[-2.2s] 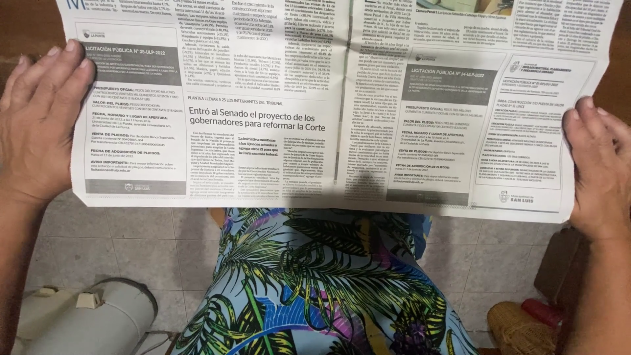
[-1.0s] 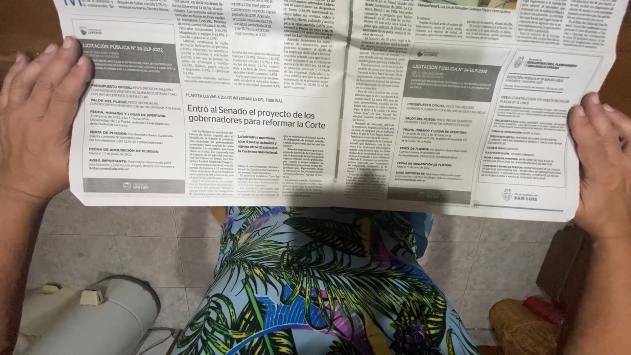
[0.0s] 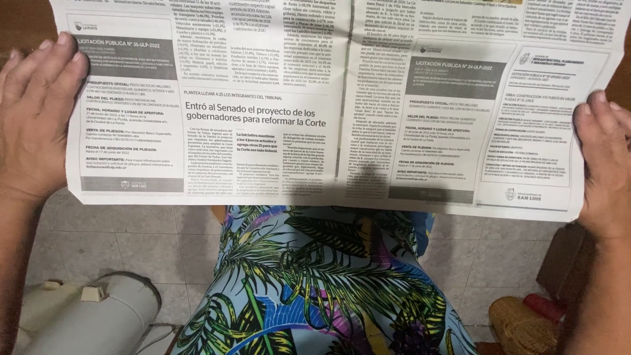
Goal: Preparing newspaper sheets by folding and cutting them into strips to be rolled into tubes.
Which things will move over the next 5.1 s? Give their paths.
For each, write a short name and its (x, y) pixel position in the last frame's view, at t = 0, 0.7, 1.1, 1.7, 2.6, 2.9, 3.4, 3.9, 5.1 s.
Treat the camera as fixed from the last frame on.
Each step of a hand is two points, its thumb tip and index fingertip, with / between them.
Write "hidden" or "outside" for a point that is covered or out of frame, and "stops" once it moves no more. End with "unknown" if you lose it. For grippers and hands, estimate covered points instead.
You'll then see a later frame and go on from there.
newspaper sheets: (332, 99) (333, 99) (333, 100) (333, 100) (333, 99) (333, 97) (327, 84) (320, 75) (317, 64)
left hand: (100, 112)/(82, 59) (105, 115)/(82, 59) (104, 115)/(82, 59) (101, 113)/(82, 57) (100, 112)/(81, 57) (102, 113)/(83, 60) (96, 120)/(79, 68) (95, 129)/(72, 77) (92, 132)/(71, 91)
right hand: (563, 157)/(584, 110) (565, 152)/(584, 108) (564, 154)/(584, 109) (563, 153)/(584, 109) (562, 156)/(582, 110) (560, 156)/(583, 110) (549, 159)/(569, 114) (547, 164)/(561, 124) (548, 150)/(552, 132)

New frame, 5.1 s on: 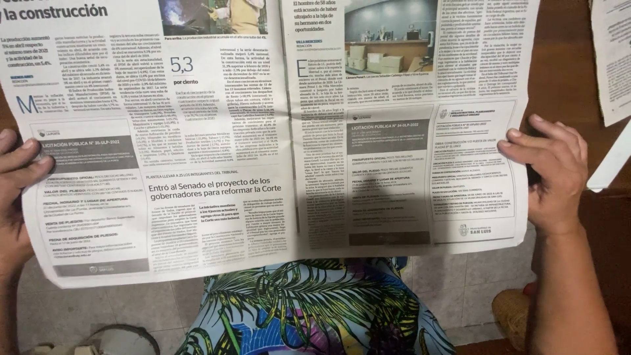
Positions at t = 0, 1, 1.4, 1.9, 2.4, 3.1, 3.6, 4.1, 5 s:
newspaper sheets: (281, 113) (281, 114) (282, 110) (284, 81) (295, 88) (291, 135) (283, 136) (286, 130) (285, 125)
left hand: (68, 200)/(45, 165) (59, 196)/(45, 166) (39, 180)/(45, 161) (31, 157)/(33, 143) (41, 165)/(41, 182) (46, 197)/(56, 196) (45, 186)/(55, 195) (49, 179)/(55, 187) (51, 177)/(46, 190)
right hand: (504, 166)/(504, 149) (507, 163)/(505, 149) (510, 159)/(506, 146) (511, 141)/(519, 164) (516, 145)/(553, 178) (506, 175)/(503, 175) (505, 166)/(507, 178) (518, 150)/(521, 157) (506, 136)/(523, 106)

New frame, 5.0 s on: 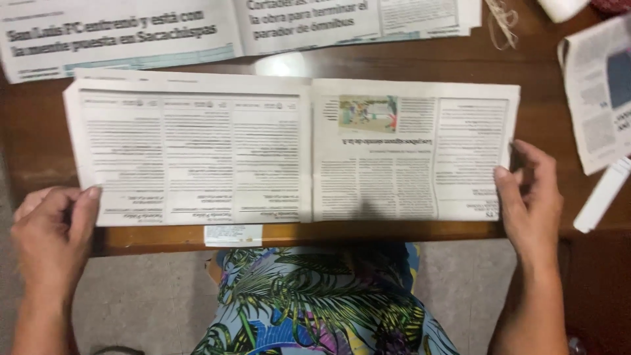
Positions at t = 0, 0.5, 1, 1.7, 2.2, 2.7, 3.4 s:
newspaper sheets: (304, 153) (305, 152) (314, 151) (317, 144) (351, 132) (352, 126) (339, 137)
left hand: (91, 191)/(85, 202) (95, 193)/(62, 189) (332, 109)/(312, 67) (333, 89)/(332, 72) (348, 84)/(354, 73) (356, 87)/(356, 75) (345, 79)/(352, 69)
right hand: (503, 171)/(519, 144) (495, 169)/(496, 147) (499, 165)/(498, 146) (501, 158)/(506, 136) (522, 155)/(521, 133) (527, 146)/(527, 124) (518, 150)/(518, 129)

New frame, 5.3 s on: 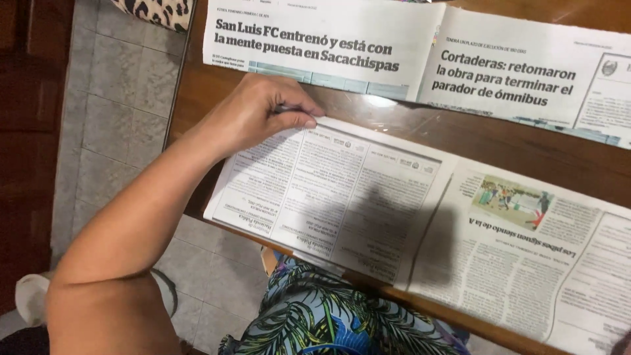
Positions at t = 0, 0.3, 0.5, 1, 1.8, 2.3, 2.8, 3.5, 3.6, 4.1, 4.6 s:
newspaper sheets: (432, 225) (427, 236) (426, 234) (429, 207) (447, 264) (430, 258) (430, 252) (430, 256) (430, 256) (434, 255) (436, 264)
left hand: (315, 120)/(318, 119) (312, 130)/(317, 122) (313, 128)/(319, 125) (431, 280)/(450, 247) (440, 303)/(455, 258) (428, 224)/(436, 203) (469, 185)/(476, 161) (468, 195)/(472, 170) (473, 198)/(470, 171) (479, 193)/(468, 174) (485, 210)/(487, 196)

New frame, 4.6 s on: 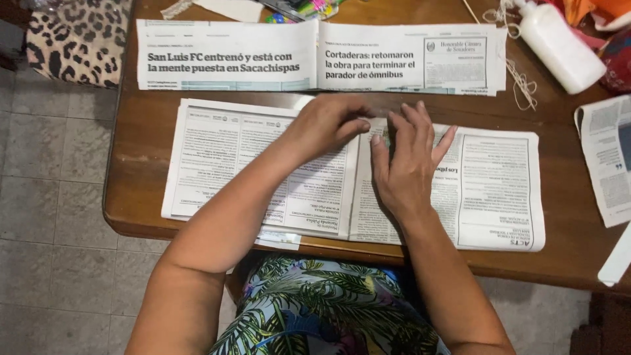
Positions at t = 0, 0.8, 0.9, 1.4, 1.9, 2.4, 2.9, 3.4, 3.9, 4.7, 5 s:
newspaper sheets: (355, 179) (359, 171) (359, 170) (361, 166) (361, 164) (360, 166) (355, 170) (353, 175) stops
left hand: (371, 125)/(370, 117) (372, 126)/(375, 102) (372, 125)/(374, 101) (372, 123)/(370, 100) (365, 117)/(366, 104) (364, 119)/(367, 107) (357, 116)/(360, 110) (356, 113)/(354, 114) (356, 153)/(366, 126) (359, 199)/(359, 150) (351, 236)/(358, 178)
right hand: (375, 136)/(390, 118) (392, 136)/(398, 121) (389, 136)/(397, 123) (392, 135)/(395, 133) (391, 130)/(401, 120) (391, 126)/(397, 108) (382, 120)/(386, 112) (374, 128)/(376, 122) (362, 149)/(366, 123) (355, 217)/(357, 147) (353, 211)/(356, 148)

